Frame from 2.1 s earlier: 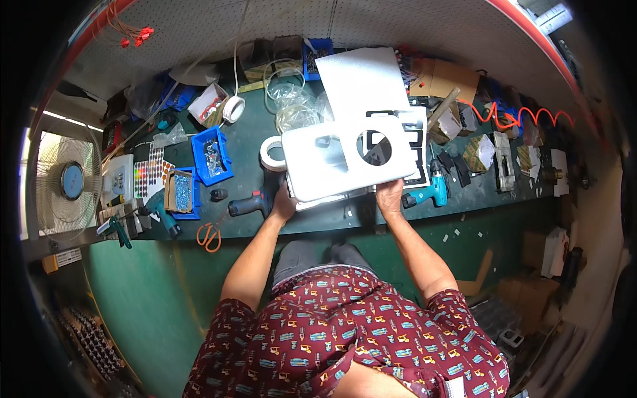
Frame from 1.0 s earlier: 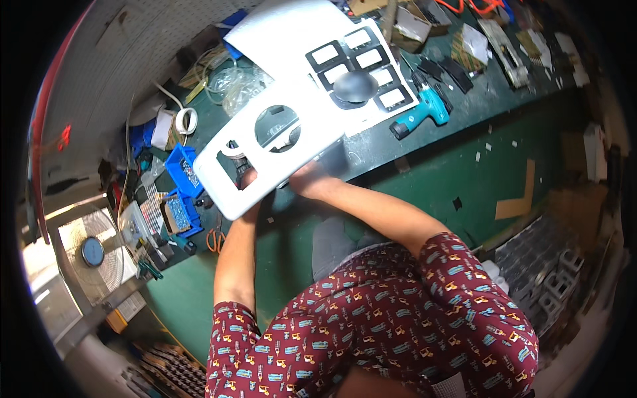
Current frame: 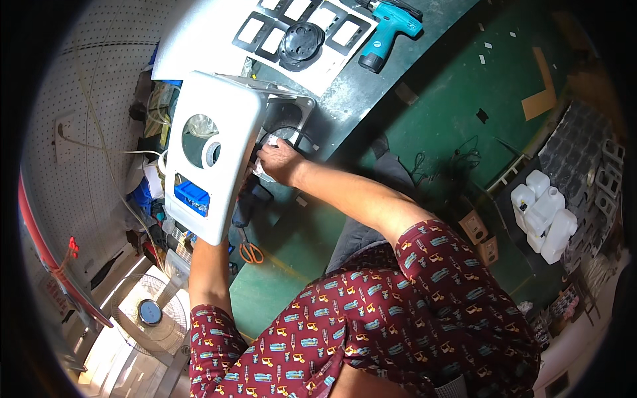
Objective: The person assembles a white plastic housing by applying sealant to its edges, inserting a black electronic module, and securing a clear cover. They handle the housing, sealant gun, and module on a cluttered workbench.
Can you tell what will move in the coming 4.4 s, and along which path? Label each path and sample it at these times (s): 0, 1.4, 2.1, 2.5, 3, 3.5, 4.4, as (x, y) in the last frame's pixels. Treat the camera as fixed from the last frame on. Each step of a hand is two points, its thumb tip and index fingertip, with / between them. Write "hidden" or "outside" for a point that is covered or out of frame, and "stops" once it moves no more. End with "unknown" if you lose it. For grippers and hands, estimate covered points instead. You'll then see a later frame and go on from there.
white plastic housing: (224, 154) (223, 158) (253, 137) (255, 130) (237, 138) (237, 137) (234, 144)
left hand: (245, 170)/(246, 160) (248, 169)/(247, 166) (259, 172)/(253, 159) (267, 175)/(262, 162) (261, 175)/(259, 163) (265, 171)/(259, 169) (255, 171)/(254, 164)
right hand: (269, 170)/(268, 166) (260, 171)/(258, 164) (256, 166)/(244, 159) (265, 164)/(246, 153) (279, 169)/(270, 158) (274, 163)/(271, 153) (278, 165)/(271, 148)

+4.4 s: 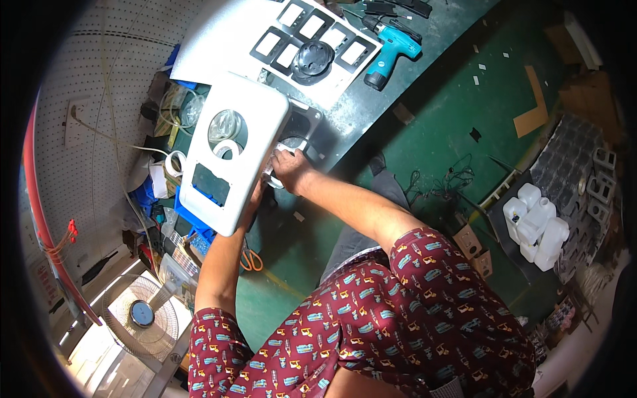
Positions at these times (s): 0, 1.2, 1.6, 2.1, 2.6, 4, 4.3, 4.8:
white plastic housing: (242, 151) (219, 151) (247, 145) (306, 163) (326, 175) (293, 209) (298, 216) (300, 214)
left hand: (260, 179)/(260, 172) (306, 234)/(305, 231) (233, 231)/(226, 217) (255, 256)/(238, 207) (290, 260)/(260, 220) (268, 231)/(265, 217) (253, 223)/(266, 204) (236, 210)/(263, 188)
right hand: (283, 174)/(277, 158) (223, 135)/(194, 138) (218, 28)/(205, 16) (331, 126)/(331, 130) (335, 128)/(334, 132) (288, 118)/(270, 137) (278, 147)/(275, 162) (282, 139)/(277, 154)

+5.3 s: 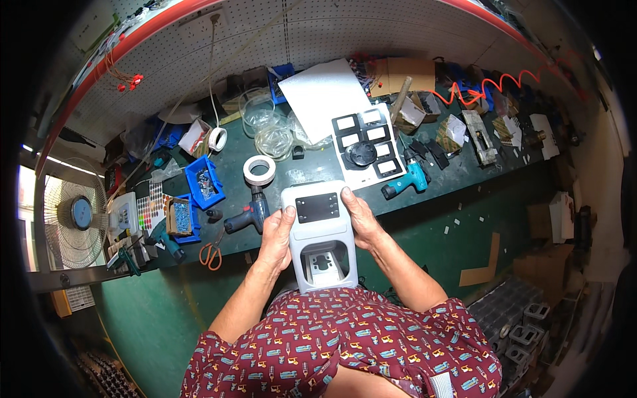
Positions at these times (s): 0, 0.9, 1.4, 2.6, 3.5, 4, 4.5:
white plastic housing: (320, 236) (320, 238) (321, 240) (346, 212) (339, 183) (330, 180) (330, 179)
white tape roll: (259, 170) (259, 170) (259, 170) (259, 170) (262, 170) (266, 198) (290, 247)
left hand: (291, 207)/(306, 208) (289, 202)/(305, 202) (290, 201)/(307, 202) (246, 203)/(274, 190) (272, 188)/(266, 171) (275, 208)/(271, 201) (300, 262)/(291, 246)
right hand: (346, 188)/(323, 197) (342, 193)/(324, 196) (344, 192)/(326, 196) (370, 191)/(368, 187) (377, 169)/(383, 162) (320, 221)/(320, 221) (301, 239)/(303, 236)

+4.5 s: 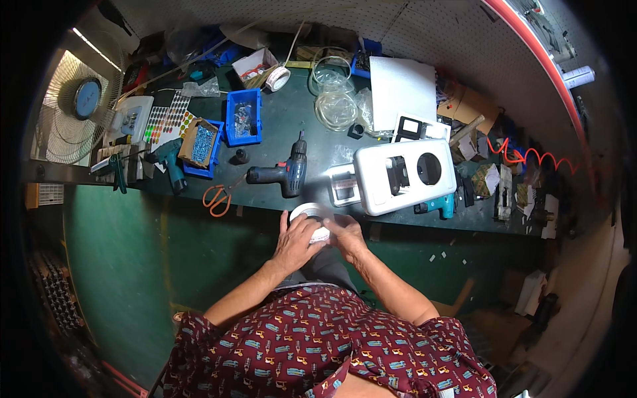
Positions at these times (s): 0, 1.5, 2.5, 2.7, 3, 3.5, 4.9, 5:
white plastic housing: (398, 177) (398, 177) (368, 174) (367, 181) (371, 187) (368, 190) (366, 185) (364, 185)
white tape roll: (312, 223) (279, 144) (288, 117) stops
strip of white tape: hidden (370, 223) (330, 185) (327, 190) hidden hidden hidden hidden
left hand: (321, 243)/(318, 224) (286, 154)/(281, 150) (326, 167)/(325, 163) (342, 168)/(346, 163) (333, 171)/(332, 168) (329, 176)/(330, 170) (320, 190)/(328, 178) (320, 191)/(328, 179)
right hand: (329, 220)/(330, 216) (389, 231)/(389, 229) (341, 199)/(340, 207) (336, 203)/(334, 207) (352, 208)/(348, 206) (339, 205)/(342, 207) (338, 199)/(346, 198) (338, 200)/(347, 199)

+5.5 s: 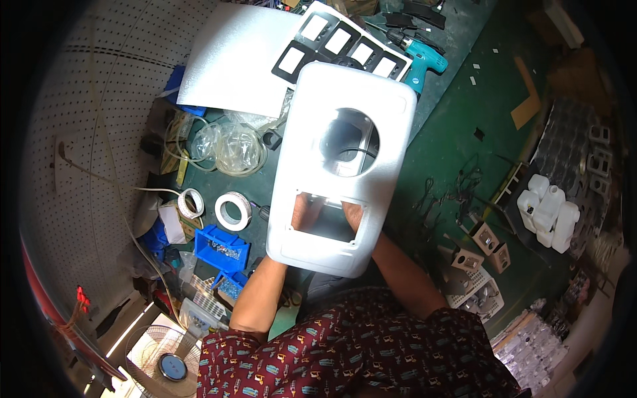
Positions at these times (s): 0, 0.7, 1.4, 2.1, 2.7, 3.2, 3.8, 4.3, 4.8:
white plastic housing: (339, 171) (318, 168) (302, 167) (323, 167) (349, 164) (351, 158) (347, 161) (333, 170) (333, 170)
green sealant gun: (227, 348) (227, 348) (227, 348) (227, 348) (227, 348) (227, 348) (227, 348) (229, 336) (237, 364)
left hand: (317, 200)/(315, 186) (331, 184)/(333, 179) (339, 186)/(324, 172) (329, 188)/(322, 173) (337, 182)/(326, 174) (340, 171)/(335, 164) (271, 324)/(258, 329) (241, 329)/(235, 335) (248, 358)/(249, 361)
right hand: (349, 186)/(348, 178) (346, 200)/(345, 193) (377, 222)/(380, 204) (351, 206)/(346, 190) (344, 176)/(332, 173) (357, 180)/(356, 180) (351, 169)/(351, 169) (404, 242)/(403, 237) (333, 279)/(330, 270)

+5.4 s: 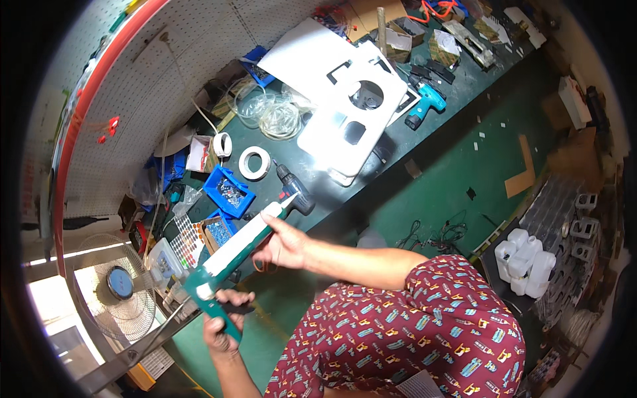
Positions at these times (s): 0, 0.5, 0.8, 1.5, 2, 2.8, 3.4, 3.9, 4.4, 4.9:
green sealant gun: (227, 259) (264, 202) (266, 196) (266, 184) (272, 182) (275, 176) (279, 188) (291, 196) (317, 217) (330, 220)
left hand: (220, 322)/(224, 296) (264, 228)/(262, 227) (267, 219)/(267, 221) (268, 204)/(266, 210) (273, 203)/(270, 207) (281, 192)/(279, 202) (287, 202)/(291, 209) (299, 213)/(300, 221) (332, 229)/(333, 235) (348, 231)/(347, 236)
right hand: (266, 213)/(247, 228) (299, 171)/(285, 177) (302, 167)/(288, 173) (304, 163)/(292, 166) (307, 165)/(293, 167) (307, 167)/(296, 166) (308, 169)/(296, 168) (315, 173)/(303, 177) (321, 183)/(309, 193) (323, 187)/(312, 197)

